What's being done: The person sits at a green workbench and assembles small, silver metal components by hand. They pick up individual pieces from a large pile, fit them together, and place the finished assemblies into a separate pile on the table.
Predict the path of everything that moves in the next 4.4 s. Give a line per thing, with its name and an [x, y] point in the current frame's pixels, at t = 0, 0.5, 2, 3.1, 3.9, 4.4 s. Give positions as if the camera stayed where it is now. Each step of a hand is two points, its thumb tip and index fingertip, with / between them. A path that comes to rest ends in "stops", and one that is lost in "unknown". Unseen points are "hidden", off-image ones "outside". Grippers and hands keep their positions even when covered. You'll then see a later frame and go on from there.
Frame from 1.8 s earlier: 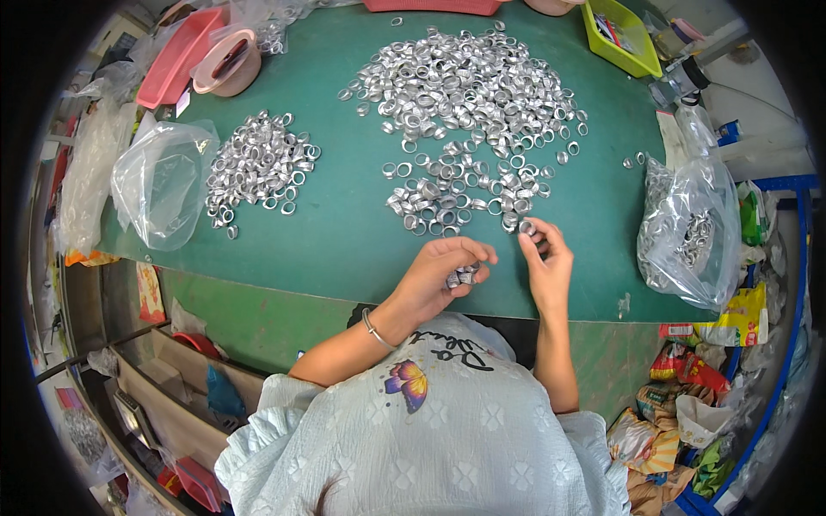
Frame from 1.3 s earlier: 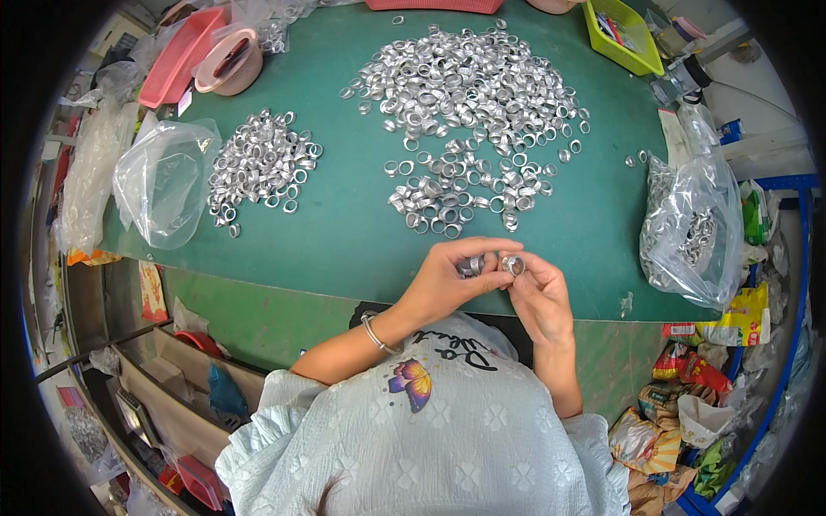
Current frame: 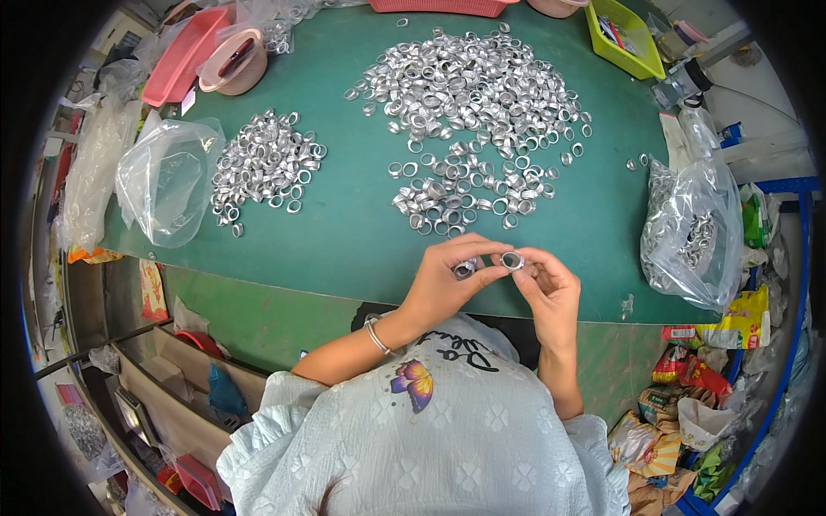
handful of silver rings: [465, 268] [464, 280] [473, 302] [481, 301] [475, 294] [456, 261]
silver metal ring: [512, 261] [508, 262] [525, 282] [531, 315] [529, 311] [498, 235]
left hand: [504, 272]/[509, 250] [497, 261]/[507, 274] [506, 273]/[517, 291] [516, 318]/[523, 306] [511, 308]/[520, 303] [486, 224]/[496, 235]
right hand: [511, 273]/[514, 254] [510, 275]/[519, 266] [511, 291]/[530, 267] [505, 323]/[538, 303] [495, 322]/[534, 297] [504, 258]/[515, 236]

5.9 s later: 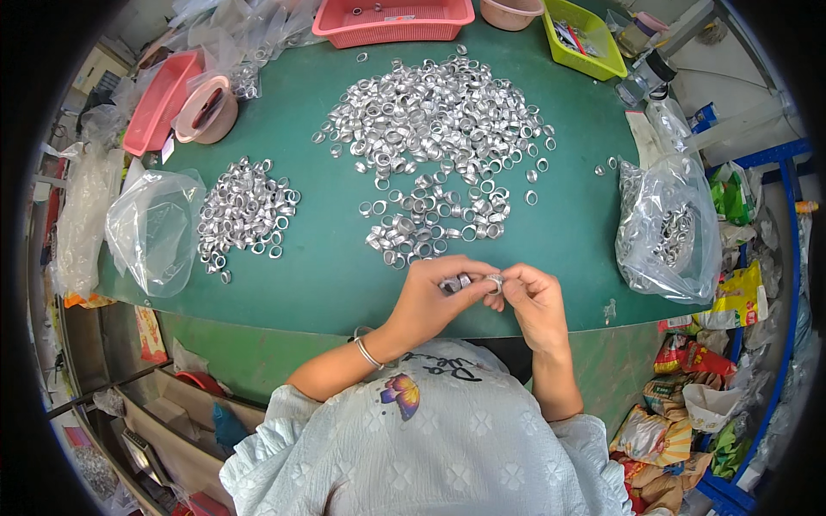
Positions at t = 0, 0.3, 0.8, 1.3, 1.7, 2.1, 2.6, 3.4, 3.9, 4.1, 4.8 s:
handful of silver rings: [454, 284] [452, 286] [462, 304] [451, 281] [466, 280] [469, 288] [469, 298] [467, 316] [458, 306] [454, 301] [458, 294]
silver metal ring: [530, 197] [530, 197] [530, 197] [514, 243] [509, 277] [515, 290] [515, 303] [487, 289] [490, 290] stops
left hand: [489, 284]/[495, 273] [486, 284]/[494, 283] [478, 277]/[492, 291] [478, 265]/[488, 251] [497, 285]/[504, 264] [500, 295]/[510, 277] [503, 305]/[517, 289] [487, 279]/[498, 313] [468, 269]/[470, 276] [469, 275]/[480, 262] [495, 300]/[499, 276]
right hand: [497, 291]/[493, 278] [493, 300]/[498, 274] [527, 233]/[531, 220] [511, 257]/[518, 235] [505, 292]/[514, 264] [506, 302]/[518, 277] [503, 314]/[520, 290] [515, 258]/[507, 252] [500, 212]/[507, 192] [519, 219]/[523, 205] [512, 289]/[498, 294]

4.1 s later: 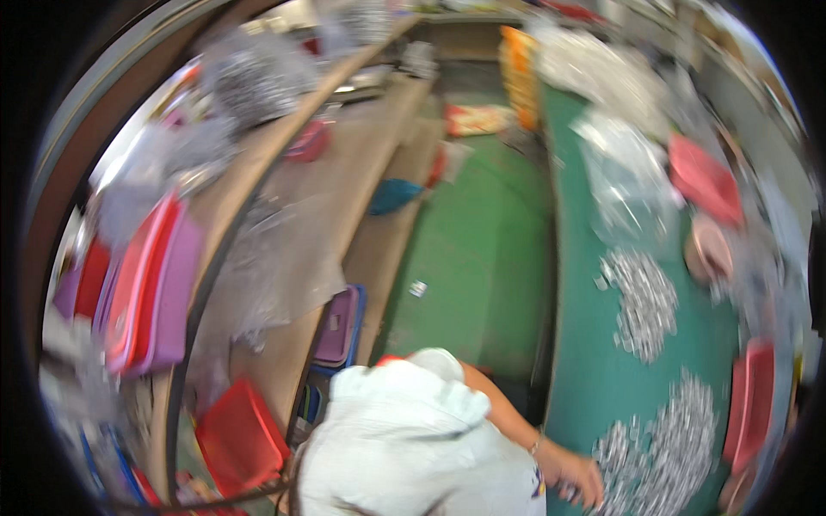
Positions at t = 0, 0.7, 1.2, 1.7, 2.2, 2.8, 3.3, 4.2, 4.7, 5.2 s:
handful of silver rings: [569, 491] [588, 499] [578, 491] [570, 487] [586, 490] [585, 491] [573, 491] [587, 490] stops
silver metal ring: hidden hidden hidden outside [588, 514] [585, 514] [585, 502] hidden hidden hidden
silver metal ring: hidden hidden hidden outside outside outside outside outside outside [598, 512]
left hand: [594, 503]/[596, 507] outside [595, 494]/[587, 505] [593, 493]/[586, 499] [580, 512]/[590, 510] [578, 514]/[593, 513] [594, 498]/[587, 510] [582, 510]/[590, 509] outside/[594, 515] [582, 509]/[593, 506]
right hand: outside outside outside outside outside outside/[582, 510] outside outside/[593, 515] outside/[590, 513] outside/[587, 512]

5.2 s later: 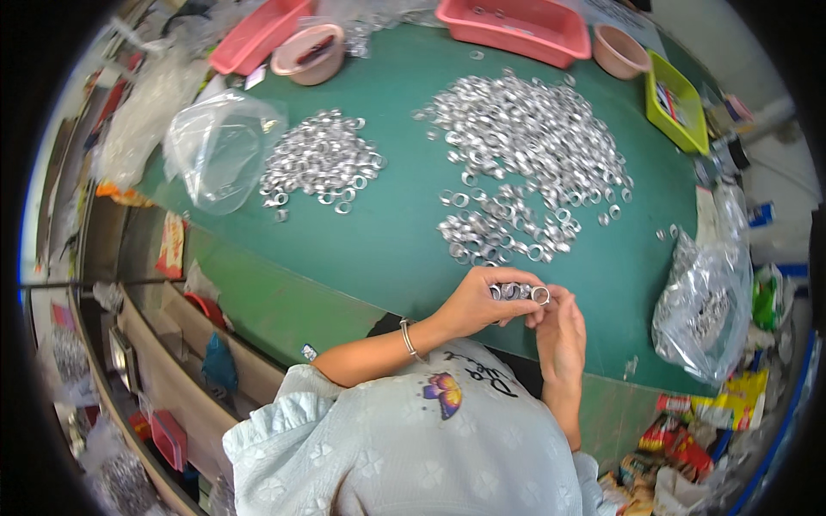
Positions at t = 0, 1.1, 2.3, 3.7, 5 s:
silver metal ring: hidden hidden hidden [511, 297] [484, 301]
silver metal ring: hidden hidden hidden [547, 296] [518, 305]
small cluster of silver rings: hidden [572, 199] [553, 229] [548, 241] [548, 241]
left hand: [531, 305]/[536, 285] [310, 188]/[290, 175] [471, 270]/[478, 241] [506, 310]/[517, 284] [505, 311]/[521, 289]
right hand: [564, 294]/[544, 291] [557, 205]/[570, 182] [539, 245]/[539, 234] [548, 309]/[556, 279] [546, 268]/[558, 254]

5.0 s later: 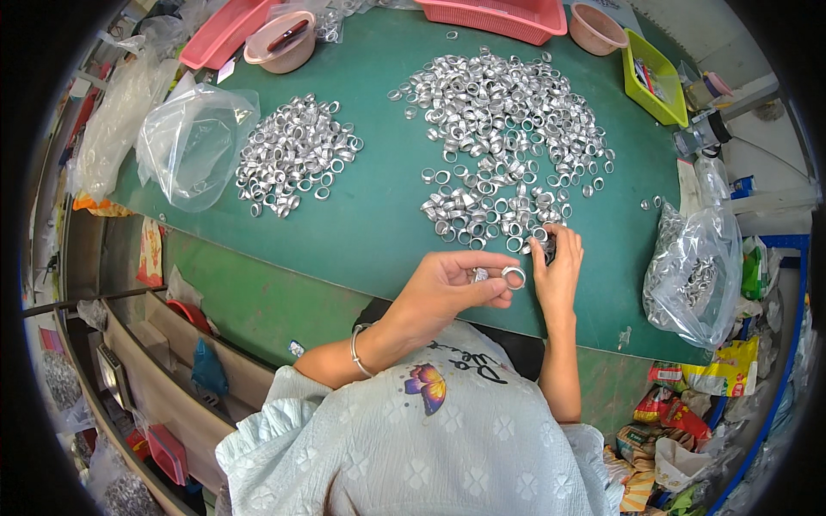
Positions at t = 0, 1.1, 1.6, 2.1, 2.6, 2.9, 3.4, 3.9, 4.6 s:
silver metal ring: hidden [571, 243] [547, 260] [532, 274] hidden hidden hidden hidden hidden
silver metal ring: hidden hidden hidden hidden [559, 232] [539, 271] [521, 268] hidden hidden
silver metal ring: hidden hidden hidden hidden hidden hidden hidden [563, 253] [517, 261]
left hand: [502, 283]/[515, 261] [509, 269]/[511, 257] [516, 271]/[525, 259] [526, 281]/[534, 260] [503, 259]/[520, 263] [528, 285]/[533, 254] [518, 265]/[537, 271] [507, 266]/[522, 269] [512, 260]/[522, 273]
right hand: [535, 243]/[546, 228] [565, 240]/[572, 235] [553, 268]/[553, 248] [530, 286]/[543, 268] [555, 234]/[557, 234] [555, 262]/[538, 272] [551, 254]/[559, 241] [570, 252]/[561, 251] [554, 267]/[547, 263]

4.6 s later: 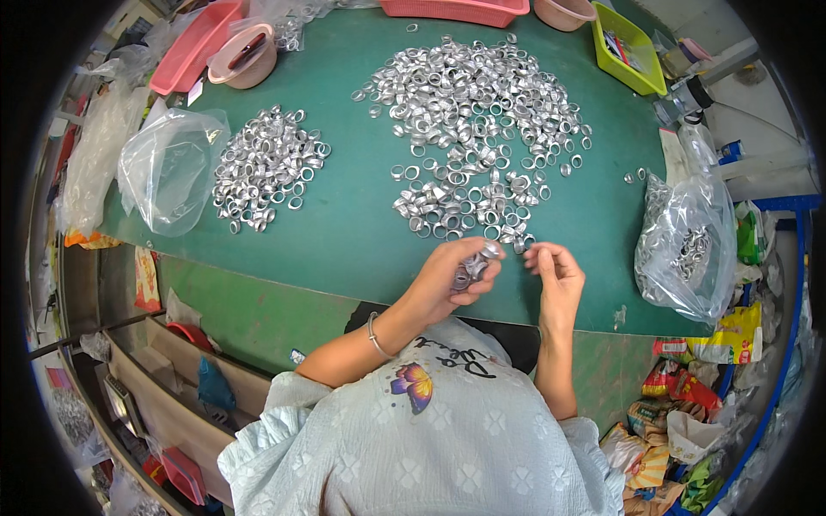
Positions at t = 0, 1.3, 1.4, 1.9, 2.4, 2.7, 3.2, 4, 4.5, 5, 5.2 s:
handful of silver rings: [472, 268] [476, 281] [475, 281] [473, 267] [476, 269] [477, 272] [470, 289] [475, 268] stops
silver metal ring: hidden [521, 242] [523, 246] [523, 258] [509, 271] [508, 274] [490, 271] hidden hidden hidden hidden
silver metal ring: hidden hidden hidden hidden hidden [522, 227] [531, 244] [521, 268] [511, 271] stops
left hand: [488, 250]/[500, 262] [490, 255]/[511, 269] [488, 256]/[508, 268] [497, 259]/[505, 261] [503, 278]/[513, 261] [501, 284]/[513, 262] [489, 269]/[510, 266] [505, 277]/[508, 262] [509, 276]/[510, 261] [505, 276]/[506, 257] [506, 282]/[510, 257]
right hand: [535, 252]/[528, 248] [521, 246]/[526, 237] [525, 247]/[525, 241] [530, 266]/[526, 257] [529, 265]/[535, 250] [523, 236]/[527, 220] [533, 254]/[533, 246] [537, 265]/[519, 268] [525, 258]/[519, 267] [513, 276]/[513, 257] [517, 275]/[516, 257]

